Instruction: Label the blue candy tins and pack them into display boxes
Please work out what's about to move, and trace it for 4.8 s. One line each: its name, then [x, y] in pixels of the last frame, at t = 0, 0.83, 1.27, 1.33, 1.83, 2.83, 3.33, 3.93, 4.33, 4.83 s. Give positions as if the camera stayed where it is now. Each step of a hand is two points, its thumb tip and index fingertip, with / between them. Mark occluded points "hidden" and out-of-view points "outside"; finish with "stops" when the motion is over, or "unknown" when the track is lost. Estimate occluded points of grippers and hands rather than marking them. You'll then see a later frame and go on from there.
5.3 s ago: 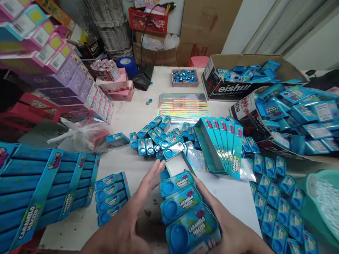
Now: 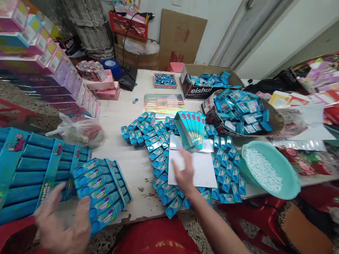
stack of nested blue display boxes: [191, 129] [206, 134] [217, 139] stops
blue display box: hidden [174, 121] [181, 150] [181, 150] [181, 150] [174, 150] [178, 149] [178, 149] [173, 159] [174, 159]
bunch of three blue candy tins: [132, 136] [132, 136] [132, 136] [133, 136] [131, 137] [135, 144] [115, 137] [158, 147] [176, 139] [176, 140]
right hand: [173, 159]/[177, 147] [209, 140]/[218, 137] [172, 154]/[179, 144] [172, 156]/[178, 146] [175, 158]/[180, 150] [176, 157]/[182, 145] [186, 149]/[190, 139] [181, 151]/[185, 142] [182, 164]/[179, 159] [182, 163]/[180, 159]

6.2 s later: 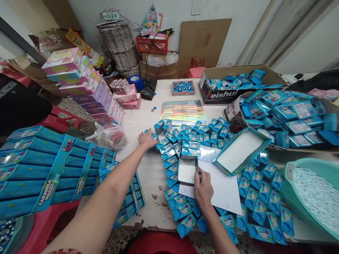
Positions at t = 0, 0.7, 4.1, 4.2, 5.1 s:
blue display box: [188, 169] [136, 165] stops
bunch of three blue candy tins: [151, 136] [138, 162] [116, 181] stops
holographic label strip: [209, 154] [209, 154] [209, 154] [209, 154] [215, 158]
left hand: [157, 141]/[149, 128] [122, 168]/[137, 157] unknown
right hand: [198, 173]/[199, 167] [172, 155]/[163, 142] [148, 186]/[151, 174] [178, 202]/[179, 191] unknown

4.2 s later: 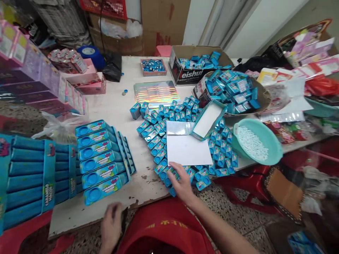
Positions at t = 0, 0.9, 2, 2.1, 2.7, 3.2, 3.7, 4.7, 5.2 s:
stack of nested blue display boxes: [209, 119] hidden [220, 140] [226, 143] [224, 148] [223, 130] stops
blue display box: hidden hidden [187, 133] [173, 122] [176, 117] stops
blue display box: hidden hidden hidden hidden [222, 142] [193, 143] [199, 147] [202, 153] [206, 151]
bunch of three blue candy tins: hidden hidden hidden hidden hidden hidden [171, 178] [174, 181] [170, 190]
holographic label strip: [180, 128] [192, 132] [200, 117] stops
left hand: [123, 200]/[124, 201] [183, 129]/[182, 129] [195, 122]/[192, 123] [180, 111]/[178, 110] [206, 123]/[204, 118] [175, 133]/[172, 126] [181, 191]/[172, 175] [181, 186]/[175, 171] [172, 197]/[162, 178]

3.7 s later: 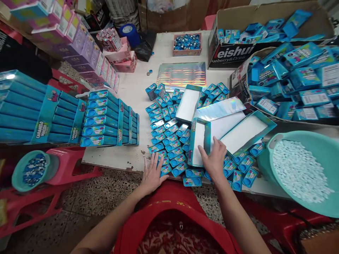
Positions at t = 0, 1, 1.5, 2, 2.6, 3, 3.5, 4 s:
blue display box: [199, 143] [196, 150] [193, 147] [195, 150] [197, 153] stops
bunch of three blue candy tins: [160, 161] [163, 165] [152, 169] [156, 165] [204, 132] stops
left hand: [165, 176]/[162, 159] [167, 172]/[166, 157] [151, 175]/[149, 157] [138, 161]/[156, 149] [203, 143]/[217, 123] [202, 147]/[204, 123] unknown
right hand: [201, 147]/[211, 138] [199, 160]/[207, 150] [182, 162]/[180, 156] [183, 146]/[162, 136] [207, 160]/[203, 156] [205, 159]/[211, 152] [116, 151]/[108, 132] [138, 132]/[136, 118]

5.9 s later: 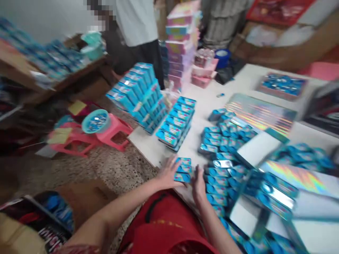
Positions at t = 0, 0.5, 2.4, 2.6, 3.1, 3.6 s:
blue display box: [250, 214] [250, 214] [250, 214] [262, 221] [257, 219] [245, 227]
bunch of three blue candy tins: [183, 170] [187, 170] [209, 183] [259, 220] [280, 227] [279, 225]
left hand: [183, 186]/[183, 162] [181, 196]/[183, 192] unknown
right hand: [201, 170]/[196, 165] [186, 182]/[190, 180] [257, 196]/[234, 166] [283, 238]/[291, 230] [264, 235]/[270, 221] [253, 235]/[267, 221]

